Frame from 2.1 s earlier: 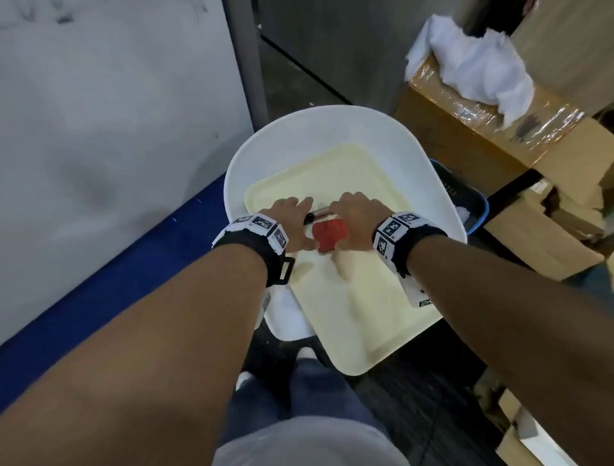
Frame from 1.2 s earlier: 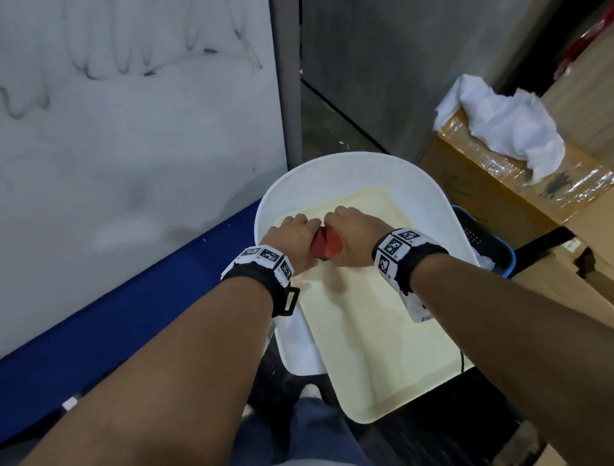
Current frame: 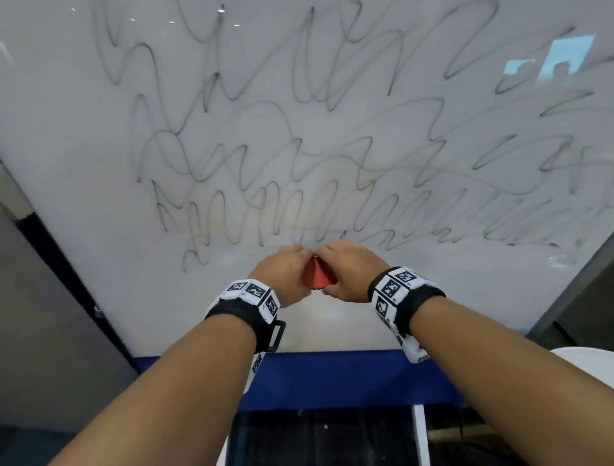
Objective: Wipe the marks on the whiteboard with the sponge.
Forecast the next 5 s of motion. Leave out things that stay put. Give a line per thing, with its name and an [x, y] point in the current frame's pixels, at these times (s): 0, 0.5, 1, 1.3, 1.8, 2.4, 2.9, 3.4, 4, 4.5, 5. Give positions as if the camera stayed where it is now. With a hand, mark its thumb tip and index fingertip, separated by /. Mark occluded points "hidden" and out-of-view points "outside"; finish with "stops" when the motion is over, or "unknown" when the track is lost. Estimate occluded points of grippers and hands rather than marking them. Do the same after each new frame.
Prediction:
red rectangular sponge: [318, 274] [299, 236] [277, 99] [253, 3] outside outside outside outside outside outside outside
left hand: [309, 288]/[310, 263] [291, 248]/[291, 227] [268, 116]/[270, 76] [239, 24]/outside outside outside outside outside outside outside outside
right hand: [322, 289]/[320, 262] [305, 251]/[301, 225] [281, 120]/[280, 80] [256, 32]/outside outside outside outside outside outside outside outside

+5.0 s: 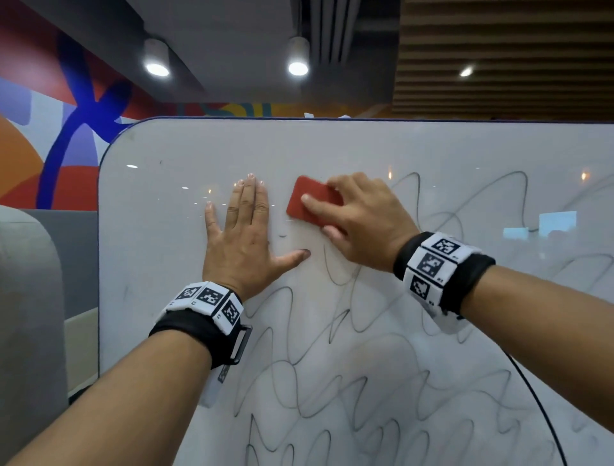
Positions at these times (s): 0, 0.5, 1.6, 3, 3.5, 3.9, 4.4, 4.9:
red rectangular sponge: [316, 203] [306, 216] [292, 217] [278, 226] [282, 220] [284, 230] [274, 249] [269, 262]
left hand: [309, 248]/[258, 181] [306, 250]/[256, 183] [281, 273]/[233, 204] [275, 292]/[230, 221] [259, 320]/[228, 238] [255, 328]/[227, 244] stops
right hand: [331, 228]/[315, 193] [322, 240]/[305, 209] [308, 240]/[298, 216] [294, 253]/[284, 229] [296, 248]/[287, 222] [295, 258]/[286, 232] [287, 277]/[280, 251] [281, 291]/[273, 262]

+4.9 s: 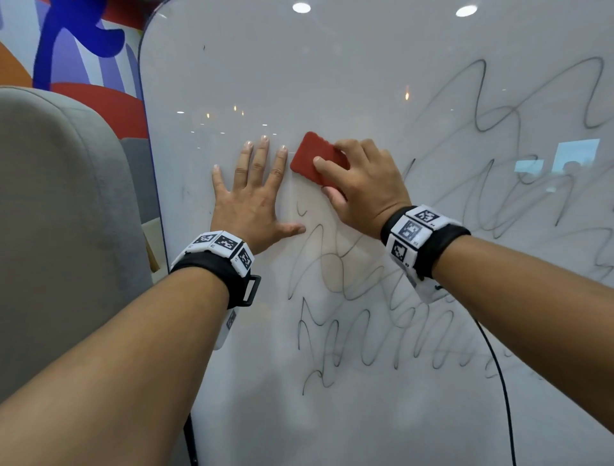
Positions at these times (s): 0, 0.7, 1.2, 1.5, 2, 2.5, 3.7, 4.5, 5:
red rectangular sponge: [320, 161] [321, 215] [324, 227] [321, 228] [321, 244] [315, 251] [311, 246] [306, 273] [308, 283]
left hand: [306, 226]/[280, 146] [303, 234]/[277, 154] [301, 244]/[276, 161] [298, 253]/[275, 166] [296, 259]/[276, 174] [295, 264]/[275, 178] [285, 276]/[274, 192] [286, 286]/[274, 204] [278, 295]/[275, 213]
right hand: [332, 190]/[325, 162] [342, 233]/[322, 216] [340, 241]/[323, 223] [337, 245]/[322, 225] [338, 257]/[321, 241] [331, 264]/[316, 247] [329, 257]/[312, 244] [322, 285]/[308, 271] [326, 289]/[308, 281]

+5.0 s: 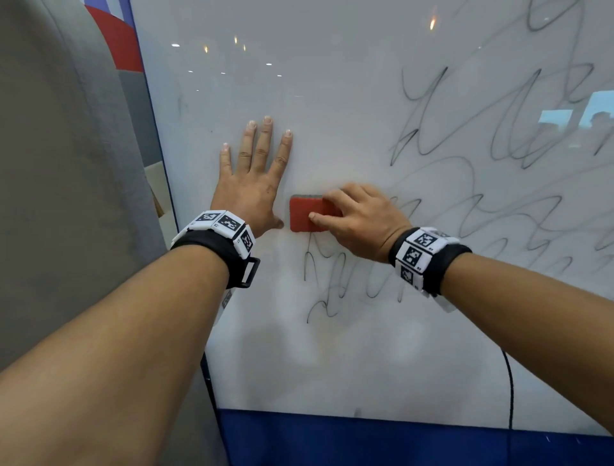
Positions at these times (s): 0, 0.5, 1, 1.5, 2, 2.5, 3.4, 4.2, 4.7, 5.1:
red rectangular sponge: [317, 213] [312, 210] [320, 205] [328, 198] [329, 205] [327, 223] [326, 221] [317, 264] [320, 261] [320, 271]
left hand: [285, 225]/[283, 132] [278, 227]/[282, 135] [277, 228]/[282, 141] [285, 252]/[291, 172] [286, 261]/[291, 183] [285, 261]/[291, 186] [286, 268]/[291, 199] [287, 271]/[289, 210] [286, 275]/[288, 215] [287, 275]/[288, 219]
right hand: [335, 220]/[317, 210] [331, 218]/[312, 208] [339, 219]/[322, 206] [344, 220]/[333, 199] [345, 218]/[333, 204] [344, 230]/[333, 219] [344, 240]/[332, 224] [335, 271]/[323, 265] [336, 271]/[325, 262] [340, 281]/[328, 271]

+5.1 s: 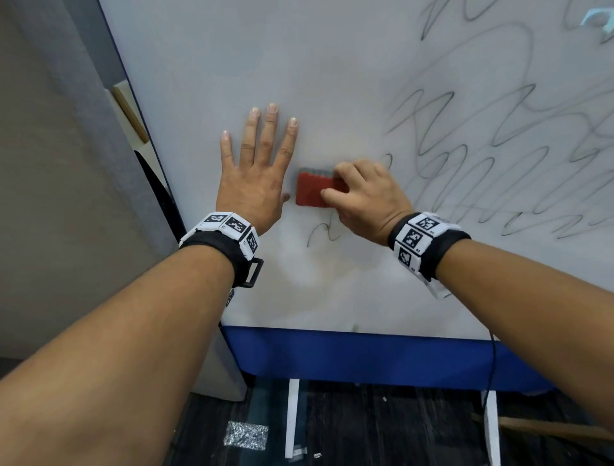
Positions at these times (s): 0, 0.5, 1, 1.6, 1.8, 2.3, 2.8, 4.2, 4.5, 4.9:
red rectangular sponge: [322, 189] [325, 168] [324, 184] [318, 240] [317, 226] [319, 224] [340, 198] [368, 150] [378, 112] [386, 110]
left hand: [285, 195]/[285, 124] [284, 195]/[286, 127] [279, 206]/[290, 143] [268, 210]/[292, 147] [269, 212]/[292, 147] [272, 236]/[300, 177] [288, 225]/[309, 174] [324, 168]/[353, 68] [325, 157]/[357, 44] [329, 148]/[356, 31]
right hand: [345, 201]/[331, 189] [346, 189]/[333, 171] [346, 202]/[331, 187] [340, 239]/[327, 243] [342, 228]/[328, 230] [342, 225]/[331, 229] [363, 211]/[347, 201] [391, 158]/[374, 151] [399, 126]/[385, 116] [407, 123]/[393, 112]

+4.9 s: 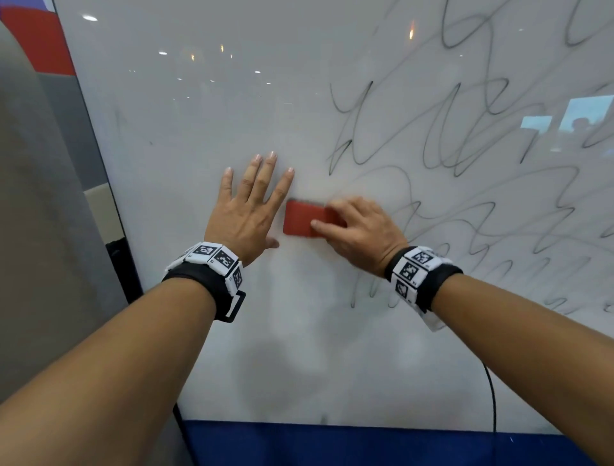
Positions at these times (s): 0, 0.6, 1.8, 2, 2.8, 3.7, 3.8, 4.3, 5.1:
red rectangular sponge: [312, 219] [317, 206] [319, 163] [316, 201] [324, 161] [328, 128] [330, 110] [337, 90] [348, 63]
left hand: [274, 245]/[283, 170] [292, 241]/[297, 159] [284, 224]/[282, 130] [281, 219]/[277, 124] [288, 194]/[283, 88] [293, 183]/[287, 70] [296, 174]/[292, 59] [299, 165]/[297, 47] [318, 150]/[302, 33]
right hand: [330, 229]/[317, 221] [341, 224]/[325, 209] [339, 178]/[327, 163] [341, 211]/[323, 200] [344, 173]/[329, 160] [350, 144]/[335, 127] [353, 128]/[337, 109] [362, 125]/[346, 96] [372, 90]/[355, 64]

